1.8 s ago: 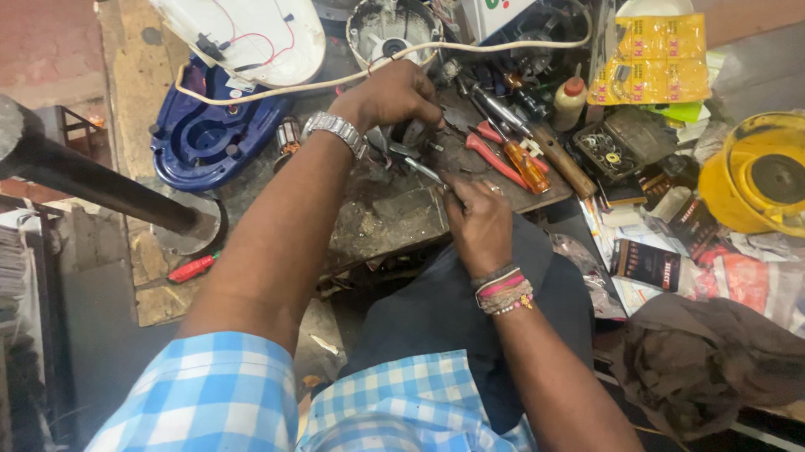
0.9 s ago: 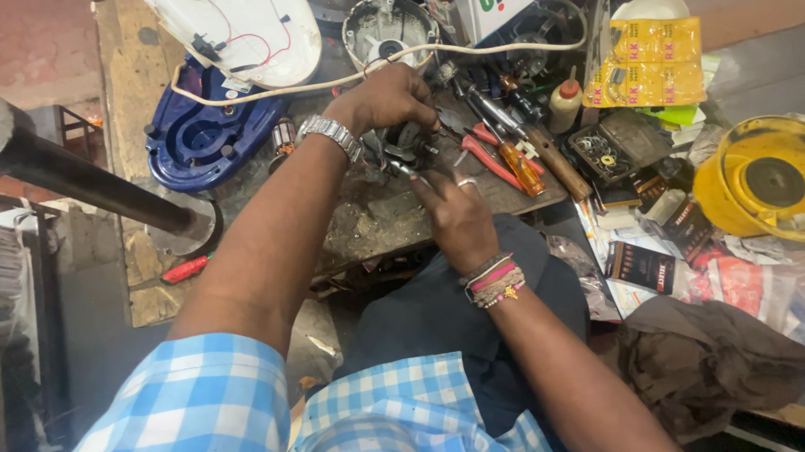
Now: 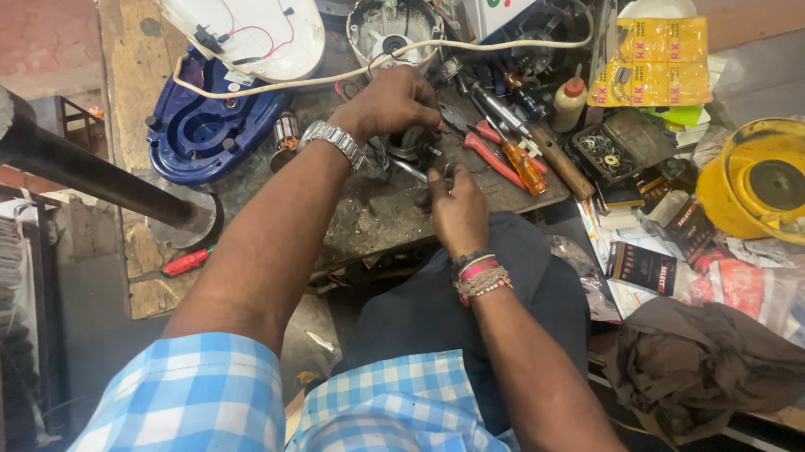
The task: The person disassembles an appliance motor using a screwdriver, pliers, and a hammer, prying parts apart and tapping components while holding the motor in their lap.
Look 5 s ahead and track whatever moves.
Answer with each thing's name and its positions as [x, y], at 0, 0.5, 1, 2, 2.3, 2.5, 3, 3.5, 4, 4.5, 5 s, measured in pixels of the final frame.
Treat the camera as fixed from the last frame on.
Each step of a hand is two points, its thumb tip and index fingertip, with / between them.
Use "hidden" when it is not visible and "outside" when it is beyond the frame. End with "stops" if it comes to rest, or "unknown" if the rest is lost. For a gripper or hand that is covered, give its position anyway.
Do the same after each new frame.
T-handle socket wrench: [425, 180] [427, 185] [492, 153] [464, 180] stops
left hand: [434, 126]/[432, 121] [436, 129]/[432, 121] [431, 151]/[431, 134] [411, 193]/[408, 150] [406, 192]/[408, 153] [406, 190]/[413, 154] [409, 188]/[414, 156] [414, 187]/[416, 158] [413, 187]/[417, 158] [413, 188]/[417, 159] [414, 188]/[409, 162]
right hand: [431, 172]/[439, 178] [434, 182]/[433, 189] [480, 178]/[488, 173] [471, 196]/[473, 183] [471, 195]/[473, 184] [470, 194]/[472, 185] [470, 195]/[472, 184] [474, 198]/[477, 189] stops

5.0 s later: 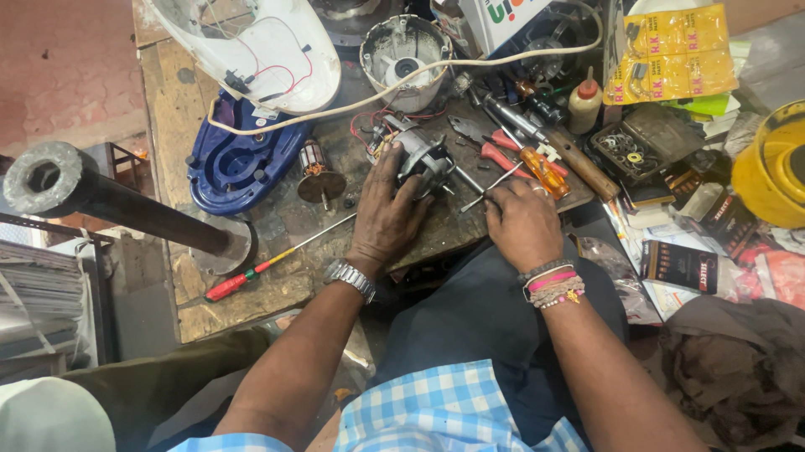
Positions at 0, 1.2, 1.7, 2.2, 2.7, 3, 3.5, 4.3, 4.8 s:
thick steel cylindrical tool: [513, 118] [513, 118] [513, 118] [497, 111] [474, 126] [434, 141] [465, 110] [506, 120] [506, 120]
left hand: [427, 200]/[420, 175] [427, 201]/[413, 178] [422, 197]/[410, 178] [405, 197]/[396, 164] [415, 194]/[400, 164] [414, 196]/[400, 166] [424, 205]/[400, 165] [415, 199]/[403, 154] [414, 200]/[405, 154]
right hand: [489, 205]/[492, 196] [493, 203]/[495, 187] [495, 172]/[489, 150] [520, 133]/[518, 120] [490, 144]/[489, 124] [443, 162]/[441, 148] [486, 135]/[485, 115] [410, 188]/[470, 154] [407, 189]/[461, 150]

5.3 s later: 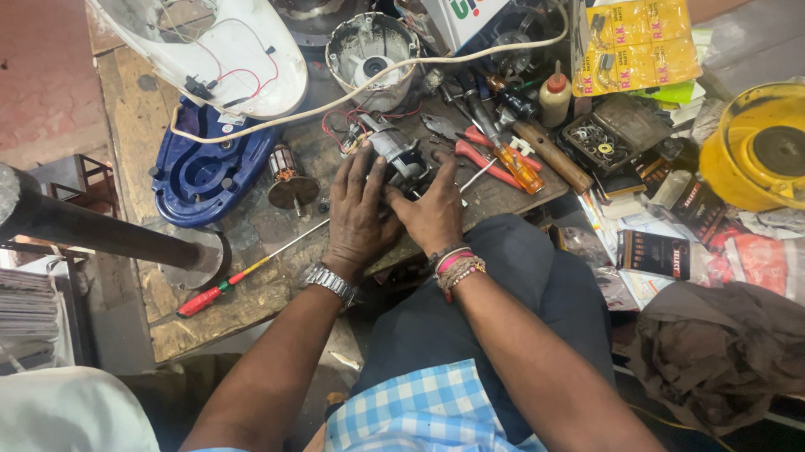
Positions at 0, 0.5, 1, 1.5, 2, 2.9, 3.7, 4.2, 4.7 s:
T-handle socket wrench: [464, 190] [464, 190] [464, 190] [464, 190] [464, 190] [464, 190] [449, 186] [454, 207] [454, 207]
left hand: [397, 203]/[381, 157] [392, 207]/[381, 161] [389, 198]/[380, 156] [389, 199]/[379, 157] [393, 202]/[382, 157] [403, 201]/[383, 156] [397, 205]/[377, 153] [354, 197]/[313, 163] [397, 181]/[349, 142]
right hand: [388, 190]/[437, 152] [389, 195]/[432, 153] [390, 194]/[425, 159] [387, 191]/[425, 159] [390, 195]/[424, 162] [409, 203]/[422, 188] [448, 190]/[456, 172] [373, 194]/[423, 129] [404, 175]/[439, 144]

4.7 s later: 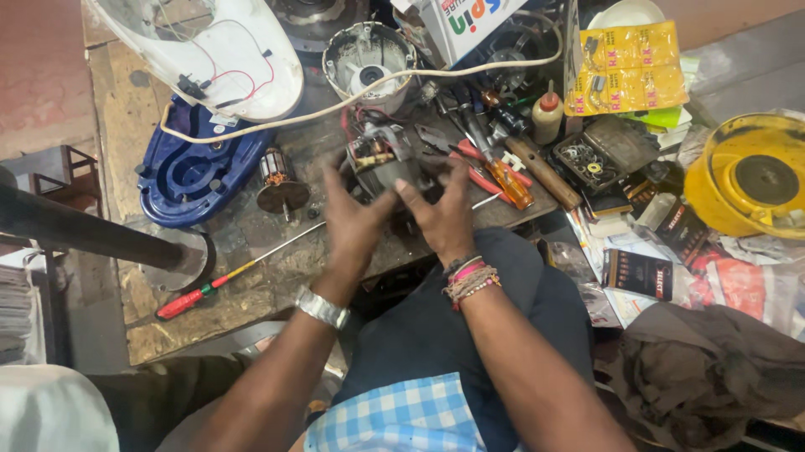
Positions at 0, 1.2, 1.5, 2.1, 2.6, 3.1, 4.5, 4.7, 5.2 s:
electric motor assembly: [382, 161] [413, 162] [422, 164] [413, 162] [412, 165] [410, 168] [379, 174] [384, 169] [394, 165]
left hand: [392, 190]/[347, 149] [447, 164]/[363, 115] [432, 160]/[349, 117] [419, 161]/[356, 157] [421, 165]/[362, 140] [419, 169]/[378, 141] [346, 169]/[319, 153] [406, 184]/[382, 130] [425, 186]/[413, 129]
right hand: [399, 184]/[435, 155] [450, 160]/[445, 158] [459, 161]/[451, 155] [456, 155]/[449, 149] [456, 160]/[449, 151] [454, 162]/[447, 149] [412, 163]/[419, 157] [456, 151]/[454, 142] [458, 178]/[461, 162]

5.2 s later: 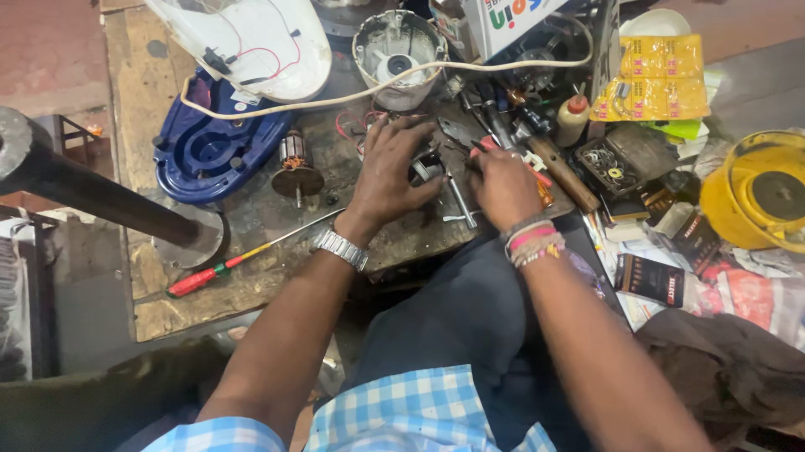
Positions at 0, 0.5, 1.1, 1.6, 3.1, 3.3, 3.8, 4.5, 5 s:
T-handle socket wrench: [460, 203] [464, 202] [511, 170] [499, 175] [466, 211] [464, 210] [457, 205] [478, 211] [465, 207]
left hand: [439, 183]/[432, 125] [437, 193]/[437, 138] [436, 185]/[434, 140] [436, 186]/[432, 144] [444, 159]/[428, 122] stops
right hand: [470, 177]/[474, 161] [473, 237]/[467, 215] [476, 189]/[471, 185] [471, 192]/[469, 187] [442, 211]/[438, 209] [445, 210]/[440, 211] [442, 212]/[437, 216] [441, 224]/[433, 211] [447, 208]/[439, 207]

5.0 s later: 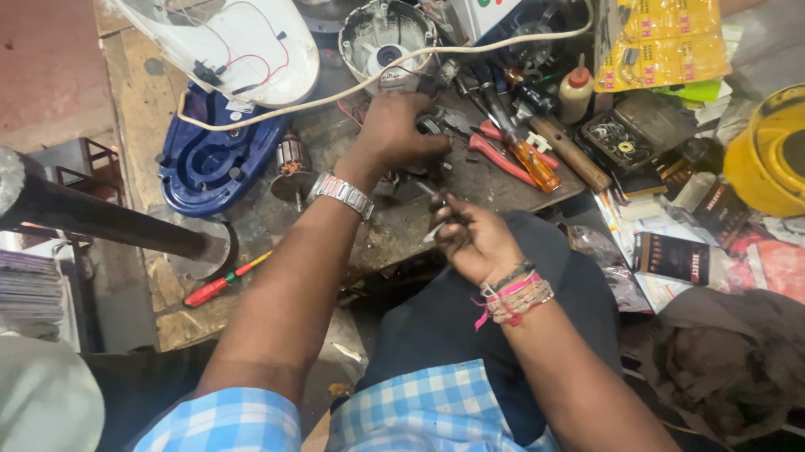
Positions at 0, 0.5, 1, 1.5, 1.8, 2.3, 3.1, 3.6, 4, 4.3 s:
electric motor assembly: [409, 138] [406, 136] [406, 136] [401, 140] [406, 145] [406, 155] [419, 162] stops
T-handle socket wrench: [441, 201] [437, 198] [438, 202] [424, 205] [502, 158] [467, 157] [500, 161] [493, 168] [501, 166] [484, 176]
left hand: [444, 143]/[426, 111] [443, 142]/[425, 112] [443, 144]/[422, 109] [438, 143]/[422, 112] [442, 150]/[423, 122] [439, 162]/[429, 126] [417, 175]/[441, 127] [421, 175]/[436, 130] [414, 188]/[437, 129] [413, 183]/[437, 130]
right hand: [455, 199]/[445, 198] [443, 210]/[441, 205] [452, 200]/[437, 201] [444, 232]/[430, 220] [513, 163]/[500, 147] [489, 158]/[478, 151] [509, 201]/[488, 177] [505, 201]/[487, 181] [498, 180]/[495, 163] [489, 176]/[484, 165]

